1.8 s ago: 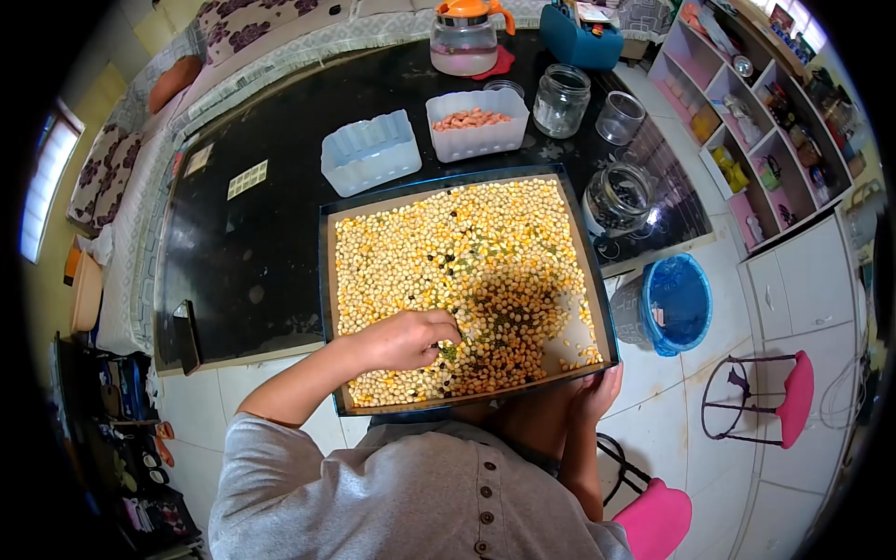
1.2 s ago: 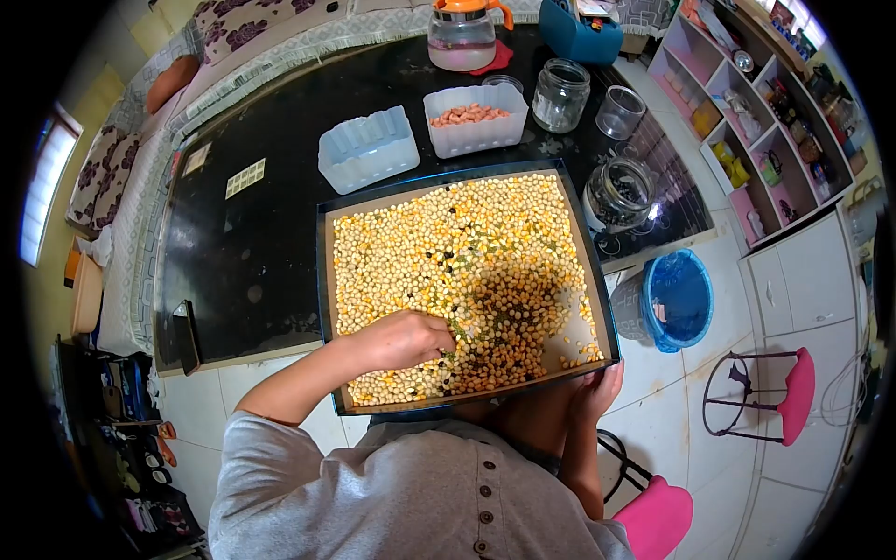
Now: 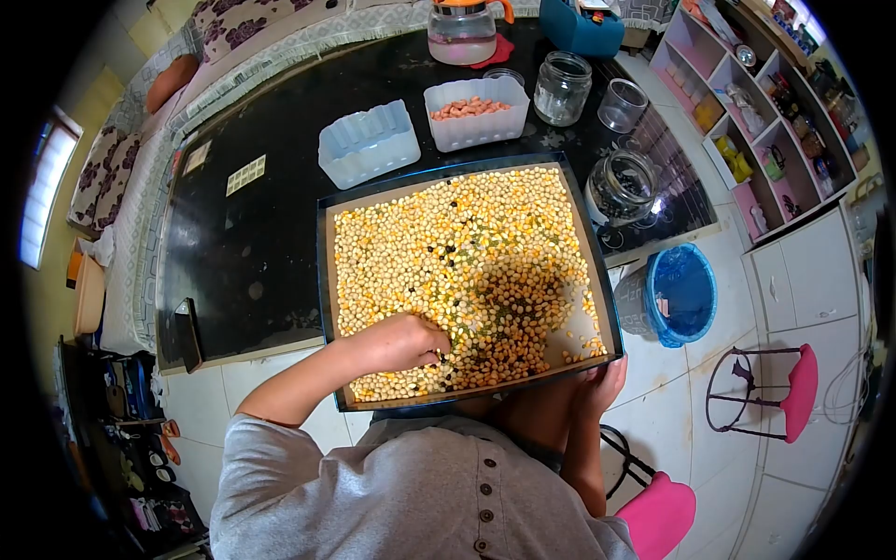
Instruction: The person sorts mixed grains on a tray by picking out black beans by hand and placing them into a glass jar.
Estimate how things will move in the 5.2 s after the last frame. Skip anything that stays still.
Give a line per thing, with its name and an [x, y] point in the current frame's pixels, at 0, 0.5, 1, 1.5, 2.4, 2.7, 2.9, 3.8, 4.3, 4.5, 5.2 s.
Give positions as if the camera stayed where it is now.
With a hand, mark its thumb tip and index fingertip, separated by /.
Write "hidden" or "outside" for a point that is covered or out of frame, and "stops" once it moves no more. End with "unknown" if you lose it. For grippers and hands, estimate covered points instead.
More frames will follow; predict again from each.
mixed yellow and green grains: [462, 277] [462, 277] [462, 277] [462, 277] [462, 277] [462, 277] [462, 277] [462, 277] [471, 276] [474, 273] [482, 281]
pinch of black beans: [442, 351] [442, 354] [445, 355] [447, 358] [628, 187] [632, 179] [629, 176] hidden hidden hidden hidden
left hand: [436, 365]/[442, 352] [435, 360]/[436, 356] [436, 364]/[439, 360] [439, 373]/[443, 363] [618, 189]/[624, 186] [626, 180]/[633, 174] [619, 178]/[629, 172] [399, 262]/[401, 252] [361, 250]/[363, 243] [358, 247]/[360, 238] [357, 224]/[359, 219]
right hand: [616, 356]/[609, 339] [617, 356]/[609, 339] [616, 357]/[609, 340] [617, 358]/[609, 340] [617, 358]/[610, 336] [614, 358]/[610, 337] [618, 356]/[607, 336] [630, 341]/[632, 328] [419, 288]/[422, 245] [389, 283]/[395, 231] [513, 277]/[528, 230]

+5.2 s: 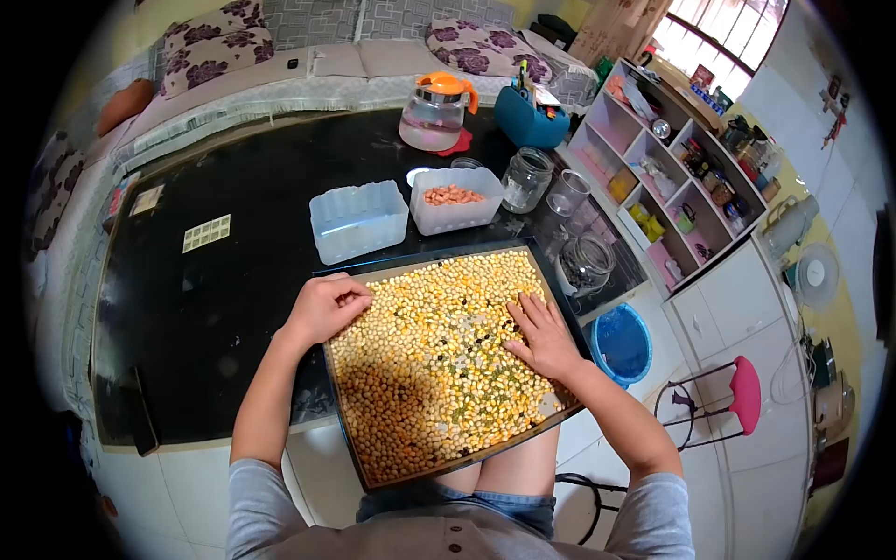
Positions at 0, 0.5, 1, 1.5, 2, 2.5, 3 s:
pinch of black beans: hidden [485, 332] [476, 337] [487, 331] [581, 252] [592, 246] hidden
right hand: [506, 345]/[513, 304] [489, 340]/[487, 330] [481, 344]/[481, 339] [487, 342]/[483, 337] [586, 257]/[583, 252] [594, 254]/[593, 246] [513, 325]/[507, 317]

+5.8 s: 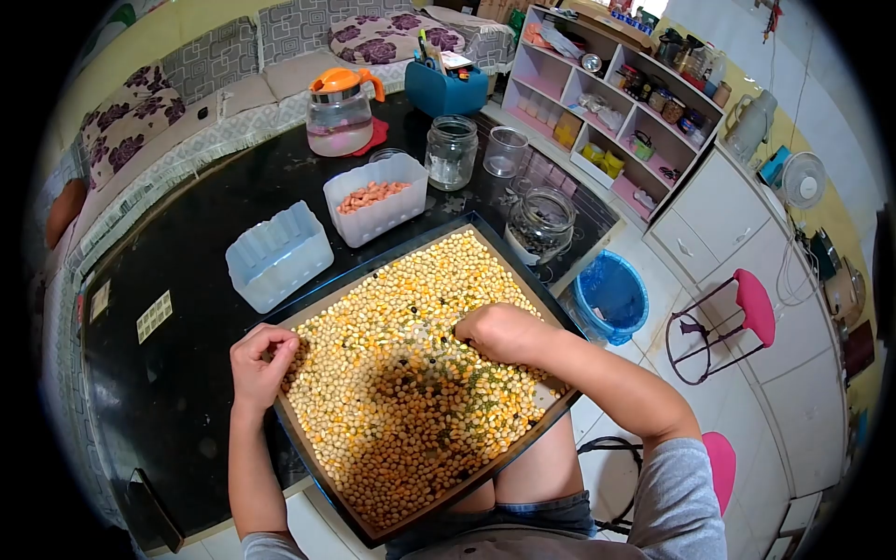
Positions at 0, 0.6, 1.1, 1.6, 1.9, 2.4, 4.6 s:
pinch of black beans: [459, 336] [464, 322] [549, 195] hidden hidden hidden hidden
pinch of black beans: hidden hidden hidden hidden hidden [437, 333] [392, 362]
right hand: [475, 341]/[469, 337] [484, 330]/[482, 325] [553, 203]/[556, 199] [543, 214]/[540, 206] [454, 332]/[447, 326] [450, 339]/[447, 337] [399, 360]/[393, 360]

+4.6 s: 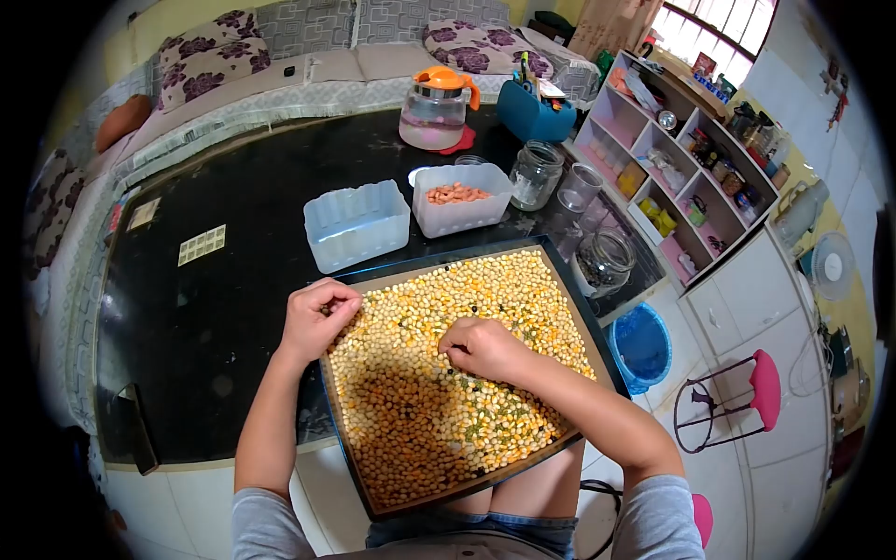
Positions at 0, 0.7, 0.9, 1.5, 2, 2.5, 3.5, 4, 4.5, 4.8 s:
pinch of black beans: [445, 350] [466, 358] [474, 357] [642, 232] [614, 240] hidden hidden hidden hidden hidden
pinch of black beans: hidden hidden hidden hidden hidden hidden [474, 346] [474, 305] [471, 312] [471, 319]
right hand: [453, 350]/[446, 349] [477, 355]/[470, 354] [488, 355]/[481, 354] [651, 236]/[642, 231] [624, 244]/[617, 240] [512, 331]/[504, 329] [483, 344]/[475, 343] [478, 305]/[474, 302] [478, 313]/[472, 310] [478, 318]/[473, 317]

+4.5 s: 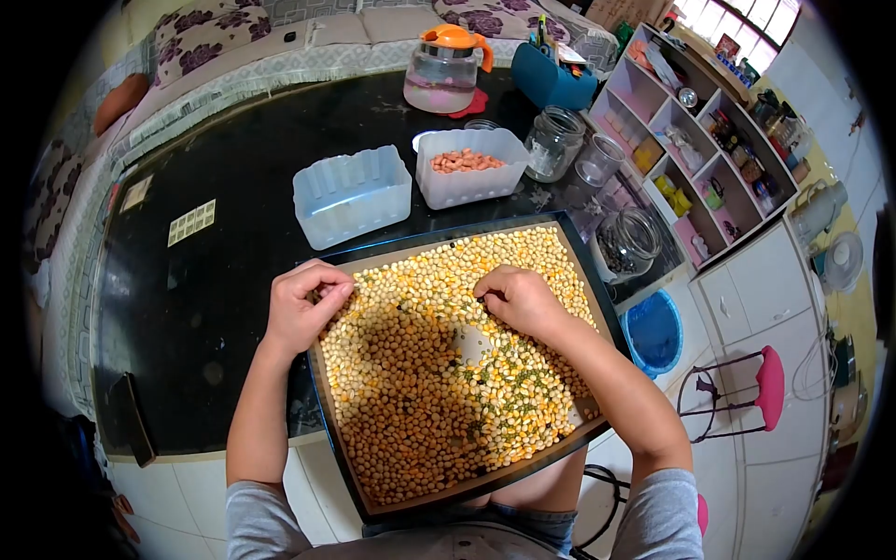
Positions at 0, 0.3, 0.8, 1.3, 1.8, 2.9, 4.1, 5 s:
pinch of black beans: [479, 295] [478, 303] [482, 313] [479, 316] [475, 328] [627, 236] hidden hidden
pinch of black beans: hidden hidden hidden hidden hidden hidden [444, 348] [482, 333]
right hand: [487, 296]/[479, 293] [486, 302]/[481, 301] [486, 307]/[482, 307] [483, 321]/[481, 313] [486, 335]/[480, 327] [631, 241]/[628, 234] [456, 348]/[445, 343] [490, 341]/[487, 335]

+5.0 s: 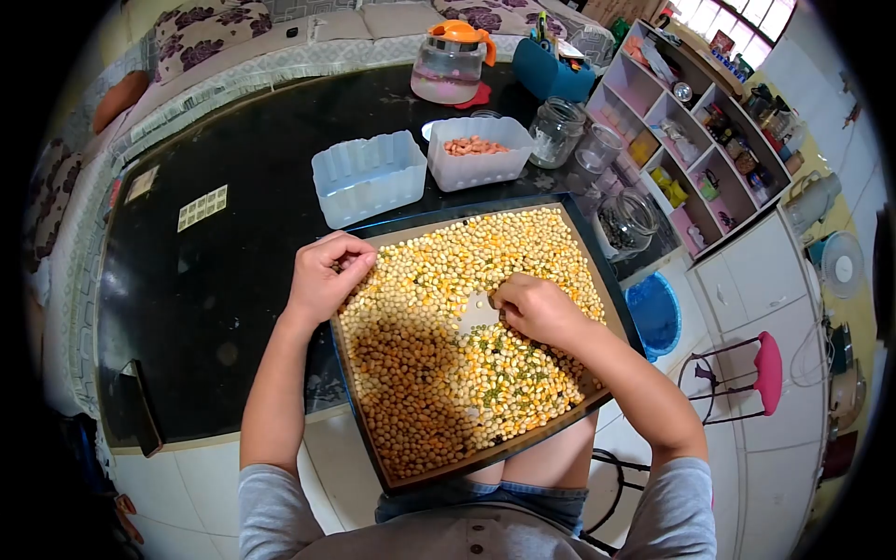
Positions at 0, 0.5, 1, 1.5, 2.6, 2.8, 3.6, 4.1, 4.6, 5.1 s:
pinch of black beans: [496, 304] [488, 345] [524, 317] [637, 206] hidden hidden hidden hidden hidden hidden
right hand: [504, 311]/[501, 306] [496, 353]/[493, 347] [537, 319]/[530, 310] [642, 210]/[640, 203] [489, 324]/[479, 270] [483, 372]/[460, 314] [444, 379]/[410, 329] [491, 305]/[482, 258] [539, 253]/[537, 241] [542, 259]/[540, 252]

